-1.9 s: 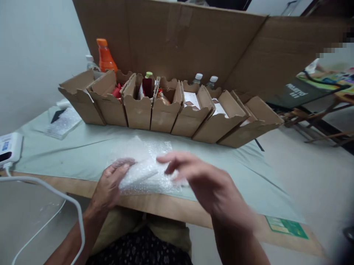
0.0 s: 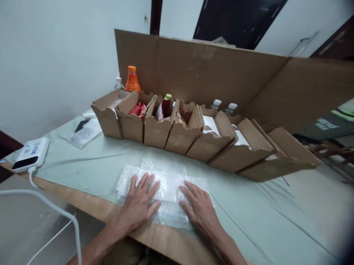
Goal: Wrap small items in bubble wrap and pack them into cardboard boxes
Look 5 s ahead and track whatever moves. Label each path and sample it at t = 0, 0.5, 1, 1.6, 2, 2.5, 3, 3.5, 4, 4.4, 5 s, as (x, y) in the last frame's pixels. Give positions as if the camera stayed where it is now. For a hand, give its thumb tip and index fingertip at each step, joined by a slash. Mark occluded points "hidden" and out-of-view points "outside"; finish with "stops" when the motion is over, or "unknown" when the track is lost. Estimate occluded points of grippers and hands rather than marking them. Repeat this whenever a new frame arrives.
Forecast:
long bubble wrap sheet: (163, 187) (166, 184) (158, 184) (156, 187) hidden hidden hidden hidden hidden hidden hidden
bubble wrap sheet: (115, 104) (115, 104) (111, 107) (152, 145) (163, 215) (163, 192) (165, 189) (163, 189) hidden hidden hidden
stack of bubble wrap sheets: (165, 195) (165, 195) (165, 195) (165, 195) (165, 195) (165, 195) (165, 195) (156, 192) (152, 200) (154, 201) (154, 206)
left hand: (156, 199)/(161, 183) (158, 200)/(162, 182) (159, 202)/(163, 183) (132, 214)/(132, 165) (149, 239)/(165, 199) (141, 187)/(136, 175) (152, 198)/(156, 184) (152, 195)/(153, 176) (144, 191)/(145, 193) (150, 198)/(151, 190) (153, 196)/(155, 192)
right hand: (183, 200)/(178, 188) (125, 99)/(124, 102) (112, 101)/(112, 99) (154, 156)/(153, 155) (203, 198)/(184, 172) (192, 194)/(192, 190) (186, 184)/(193, 179) (184, 192)/(183, 188) (185, 208)/(178, 213) (180, 215)/(182, 181) (187, 205)/(185, 200)

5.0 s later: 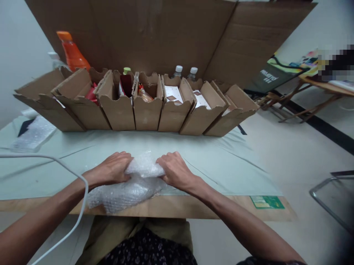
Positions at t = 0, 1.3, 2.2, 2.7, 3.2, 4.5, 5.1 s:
stack of bubble wrap sheets: (134, 182) outside outside outside (18, 123) (17, 127) (17, 127)
narrow bubble wrap strip: hidden (62, 159) (63, 160) (63, 160) (63, 160) (3, 116) hidden
left hand: (127, 174)/(129, 170) outside unknown
right hand: (161, 171)/(159, 168) (92, 154)/(89, 140) (78, 159)/(79, 146) (78, 159)/(79, 147) (78, 157)/(79, 145) (91, 138)/(89, 137) (93, 141)/(87, 140)

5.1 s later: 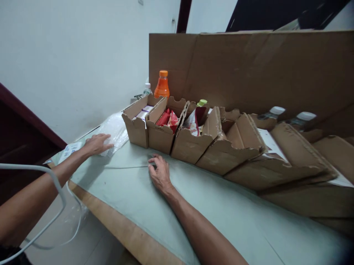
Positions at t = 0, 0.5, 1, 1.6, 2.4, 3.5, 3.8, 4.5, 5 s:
cardboard box with red snack packets: (332, 173) (332, 173) (340, 187) (310, 251) (224, 237) (263, 192) (261, 184) stops
left hand: (113, 142)/(109, 136) (154, 196)/(158, 181) (168, 230)/(174, 219) unknown
right hand: (151, 166)/(147, 162) (158, 182)/(158, 180) outside outside outside outside/(286, 253) (234, 259)/(226, 251) (111, 144)/(101, 137) outside

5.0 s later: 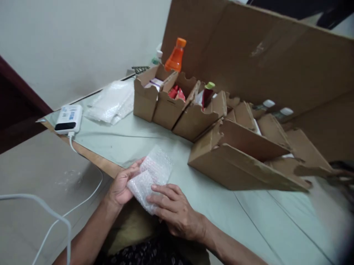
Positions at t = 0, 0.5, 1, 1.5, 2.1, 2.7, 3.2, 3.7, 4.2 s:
narrow bubble wrap strip: (150, 177) (177, 200) (176, 178) (166, 168) (165, 167) (152, 153) (155, 161) stops
left hand: (141, 166)/(146, 159) (170, 190)/(164, 174) (169, 167)/(161, 151) (154, 185)/(156, 168) (152, 179)/(157, 163) (142, 177)/(144, 174) (140, 176)/(146, 176) (145, 178)/(148, 177) (142, 178)/(147, 176)
right hand: (161, 212)/(153, 214) (206, 224)/(196, 207) (188, 207)/(186, 209) (167, 187)/(164, 175) (171, 194)/(163, 188) (157, 171)/(142, 166) (111, 107)/(109, 114) (114, 102)/(112, 106) (121, 101)/(119, 100)

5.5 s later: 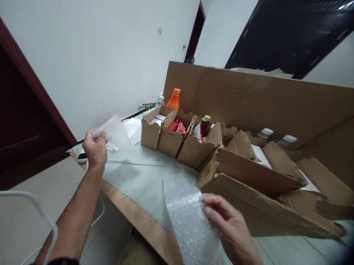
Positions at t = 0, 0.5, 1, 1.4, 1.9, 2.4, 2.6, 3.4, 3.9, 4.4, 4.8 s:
narrow bubble wrap strip: (113, 132) (117, 74) (122, 136) hidden hidden hidden hidden hidden hidden hidden hidden
bubble wrap strip: (189, 221) (192, 225) (194, 229) (193, 243) (178, 237) (180, 214) (175, 201) (173, 199) (173, 202) (174, 205) (176, 214)
left hand: (101, 127)/(100, 125) (112, 82)/(110, 80) (120, 129)/(118, 126) (164, 212)/(158, 217) (178, 211)/(173, 195) (157, 251)/(167, 222) (164, 213)/(164, 198) (163, 228)/(168, 221) (164, 222)/(166, 209) (165, 218)/(168, 206) (167, 214)/(168, 204)

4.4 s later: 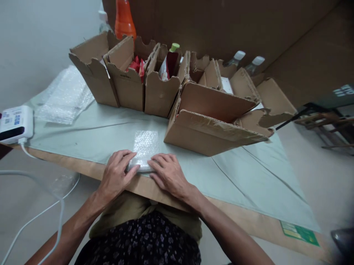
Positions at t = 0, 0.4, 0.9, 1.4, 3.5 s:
bubble wrap strip: (144, 153) (147, 159) (144, 171) (189, 172) (203, 136)
cardboard box with red snack packets: (215, 121) (215, 121) (215, 121) (215, 121) (170, 134)
left hand: (137, 165)/(138, 156) (138, 162)/(139, 154) (143, 173)/(144, 165) (172, 172)/(168, 152) (153, 156)/(145, 143)
right hand: (151, 172)/(147, 164) (152, 172)/(148, 162) (153, 174)/(150, 165) (205, 177)/(208, 156) (203, 175)/(214, 151)

